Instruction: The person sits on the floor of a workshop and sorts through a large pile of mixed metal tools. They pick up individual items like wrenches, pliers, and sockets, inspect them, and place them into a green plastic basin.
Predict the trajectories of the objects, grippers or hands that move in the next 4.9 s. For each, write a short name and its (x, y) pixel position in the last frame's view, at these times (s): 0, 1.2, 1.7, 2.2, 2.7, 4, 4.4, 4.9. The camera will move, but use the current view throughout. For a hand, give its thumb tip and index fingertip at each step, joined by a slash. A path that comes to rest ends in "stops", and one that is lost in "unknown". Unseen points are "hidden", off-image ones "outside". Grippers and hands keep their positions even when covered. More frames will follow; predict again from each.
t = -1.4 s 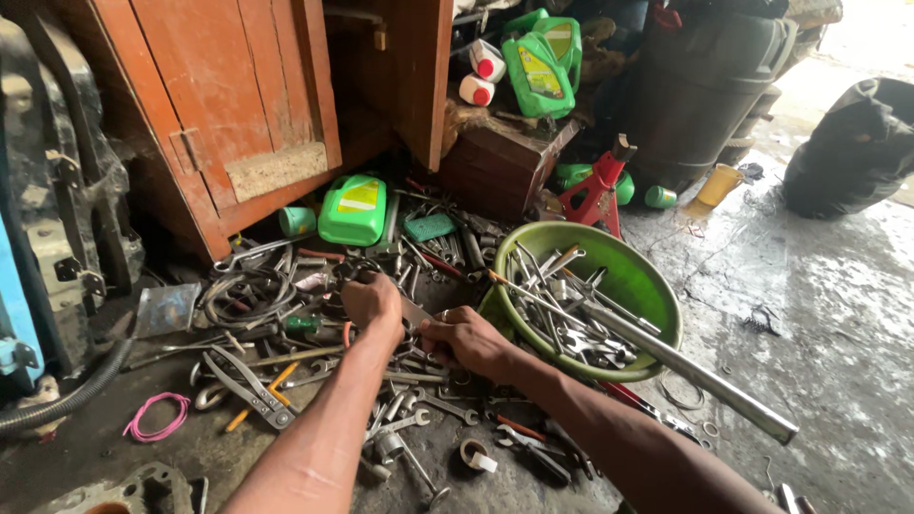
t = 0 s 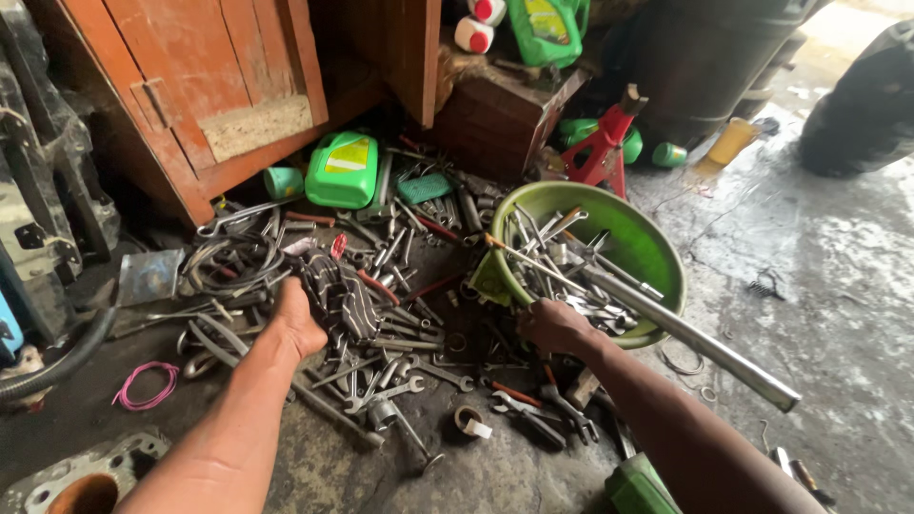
dark striped rag: (340, 297) (356, 319) (321, 328) (409, 334) (393, 296) (371, 279) (406, 317) (348, 284)
long steel socket wrench: hidden (420, 306) (394, 318) (416, 274) (427, 284) (451, 296) (469, 317) (436, 275)
left hand: (317, 267)/(348, 269) (337, 262)/(360, 302) (313, 286)/(329, 311) (388, 277)/(408, 309) (395, 284)/(408, 291) (368, 306)/(362, 290) (394, 323)/(402, 300) (363, 276)/(366, 271)
right hand: (520, 326)/(530, 329) (419, 331)/(427, 329) (406, 349)/(417, 353) (432, 285)/(425, 298) (428, 311)/(438, 318) (516, 295)/(516, 310) (510, 305)/(515, 319) (480, 280)/(476, 286)

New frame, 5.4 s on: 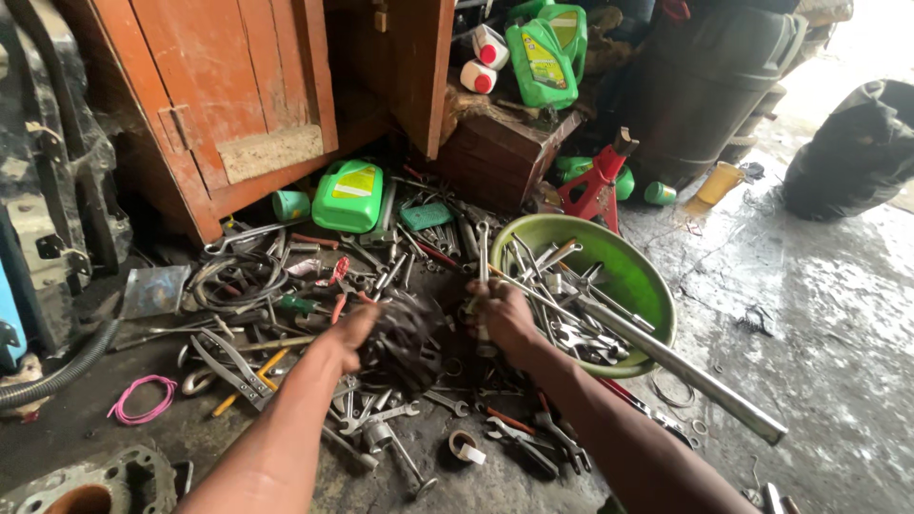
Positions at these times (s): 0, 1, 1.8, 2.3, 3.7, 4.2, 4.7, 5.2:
dark striped rag: (404, 343) (400, 320) (436, 349) (378, 319) (298, 339) (311, 329) (309, 328) (322, 325)
long steel socket wrench: (483, 283) (447, 351) (453, 357) (452, 312) hidden hidden hidden hidden
left hand: (400, 312)/(405, 315) (395, 340)/(387, 331) (402, 372)/(429, 357) (360, 283)/(364, 295) (306, 303)/(317, 312) (319, 303)/(319, 311) (325, 296)/(320, 308) (322, 302)/(326, 307)
right hand: (476, 286)/(467, 290) (477, 356)/(468, 359) (481, 349)/(486, 348) (479, 333)/(477, 330) (441, 349)/(444, 352) (429, 367)/(437, 369) (434, 373)/(440, 366) (435, 345)/(438, 354)

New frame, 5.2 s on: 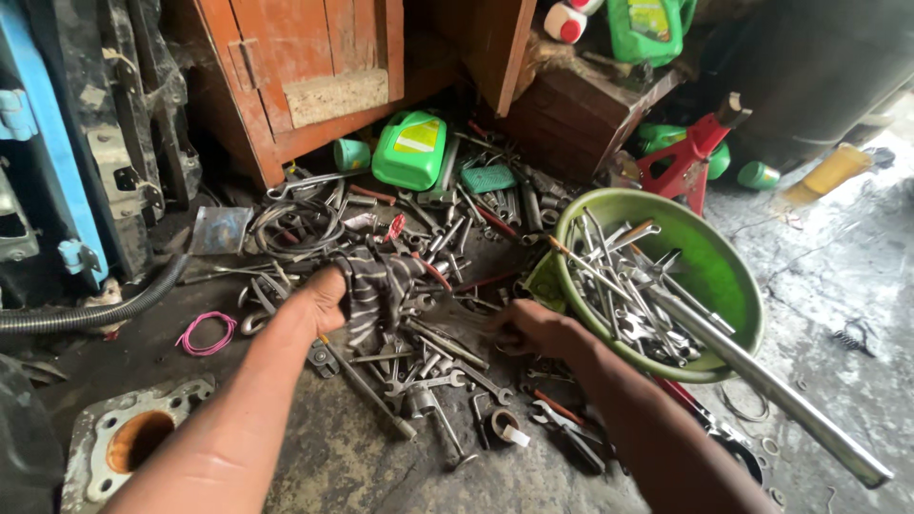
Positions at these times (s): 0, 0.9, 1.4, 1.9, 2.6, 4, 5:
dark striped rag: (374, 290) (474, 255) (495, 204) (519, 250) (519, 278) (470, 297) (404, 273)
flat forked holder tool: (503, 337) (496, 267) (518, 215) (541, 226) (569, 242) (600, 264) (544, 324)
left hand: (376, 266)/(380, 271) (467, 224)/(488, 232) (500, 239)/(523, 241) (517, 268)/(517, 269) (527, 297)/(516, 319) (456, 255)/(477, 264) (423, 259)/(422, 263)
right hand: (489, 324)/(491, 334) (505, 333)/(508, 335) (493, 313)/(497, 308) (597, 201)/(566, 225) (628, 222)/(589, 236) (629, 223)/(602, 245) (543, 304)/(551, 274)

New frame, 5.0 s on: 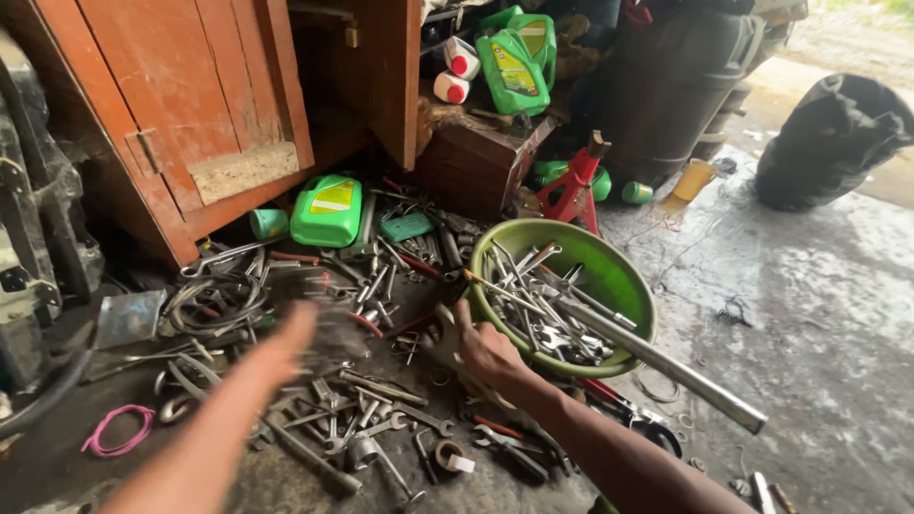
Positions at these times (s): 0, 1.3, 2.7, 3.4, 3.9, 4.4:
dark striped rag: (326, 328) (312, 325) (303, 349) (358, 341) (398, 305) (396, 330)
flat forked holder tool: (457, 350) (442, 356) (567, 290) stops
small metal tool: hidden hidden (409, 340) (386, 320) (404, 294) (402, 298)
left hand: (342, 312)/(343, 317) (317, 335)/(319, 332) (264, 308)/(289, 315) (356, 314)/(374, 325) (384, 290)/(397, 298) (380, 285)/(404, 299)
right hand: (451, 331)/(458, 304) (500, 333)/(489, 342) (411, 357)/(421, 361) (393, 346)/(398, 350) (390, 325)/(402, 323) (404, 311)/(406, 303)

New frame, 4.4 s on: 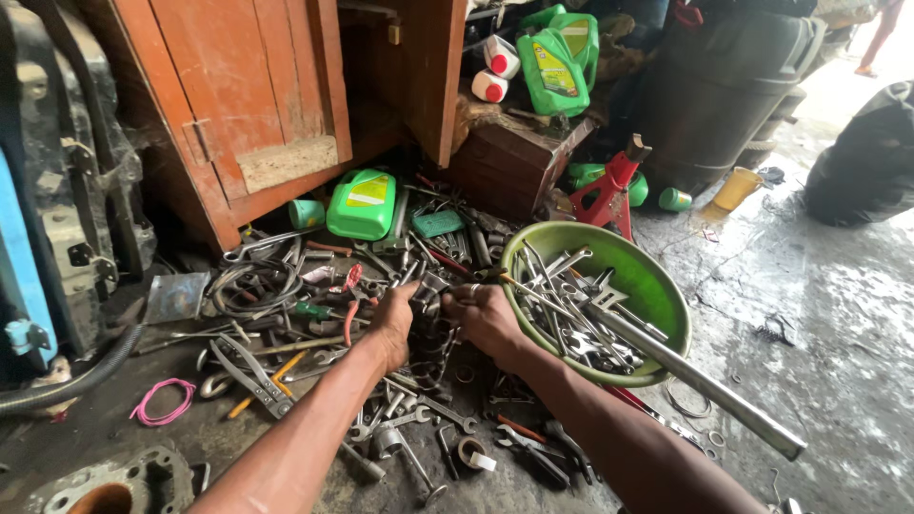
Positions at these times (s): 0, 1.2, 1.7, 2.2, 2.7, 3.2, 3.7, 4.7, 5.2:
dark striped rag: (431, 321) (446, 328) (404, 321) (335, 308) (372, 351) (422, 333) (479, 343) (488, 394) (484, 379)
small metal tool: (440, 290) (471, 290) (591, 283) hidden hidden hidden hidden hidden hidden
open-end steel wrench: (448, 414) (448, 414) (448, 414) (448, 414) (452, 401) (440, 310) (451, 322) (478, 338) (484, 345)
left hand: (419, 276)/(440, 292) (454, 286)/(465, 309) (402, 263)/(411, 276) (288, 282)/(328, 272) (344, 318)/(355, 300) (412, 301)/(417, 308) (467, 322)/(468, 338) (484, 357)/(489, 368) (484, 390)/(485, 389)
right hand: (442, 303)/(444, 295) (466, 295)/(473, 303) (587, 277)/(584, 293) (514, 357)/(509, 358) (475, 415)/(479, 413) (459, 333)/(461, 338) (474, 356)/(477, 365) (483, 381)/(482, 375) (482, 368)/(491, 342)

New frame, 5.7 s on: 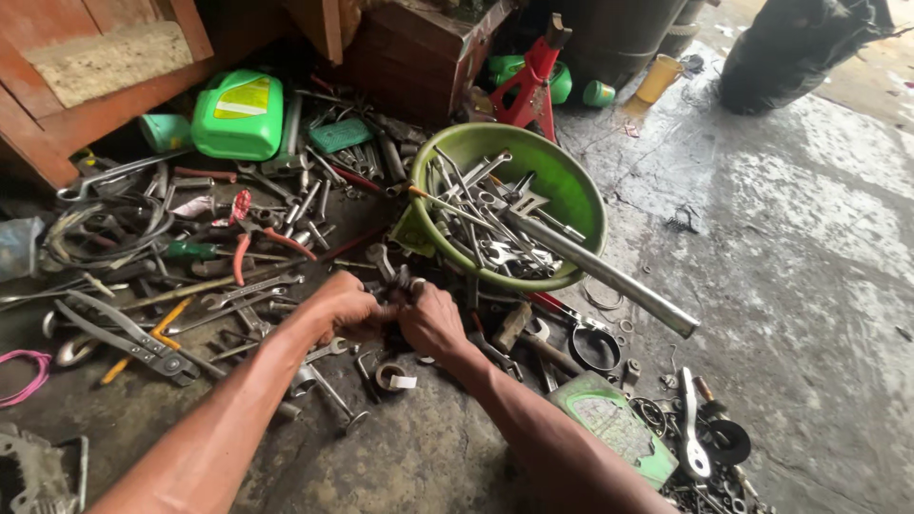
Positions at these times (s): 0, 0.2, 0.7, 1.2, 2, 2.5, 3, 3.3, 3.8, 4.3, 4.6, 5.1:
dark striped rag: (396, 307) (409, 305) (385, 298) (406, 280) (420, 306) (447, 293) (464, 298) (438, 336) (422, 345) (430, 359) (433, 355) (419, 288)
open-end steel wrench: (386, 271) (399, 265) (361, 274) (343, 275) (406, 293) (409, 282) (423, 276) (340, 321) (346, 328) (329, 334) (329, 337) (406, 327)
left hand: (393, 311)/(378, 322) (389, 283)/(391, 286) (357, 271)/(367, 275) (345, 286)/(358, 290) (396, 309)/(397, 312) (424, 254)/(427, 273) (437, 267)/(427, 278) (365, 311)/(358, 318) (365, 324)/(359, 334) (347, 325)/(343, 333) (352, 326)/(348, 336) (415, 315)/(427, 341)
right hand: (398, 293)/(409, 297) (413, 269)/(426, 294) (389, 304)/(399, 293) (419, 260)/(423, 258) (426, 281)/(427, 281) (465, 292)/(469, 298) (482, 283)/(486, 299) (450, 334)/(450, 339) (427, 357)/(426, 346) (446, 373)/(425, 343) (446, 350)/(440, 346) (425, 272)/(417, 264)

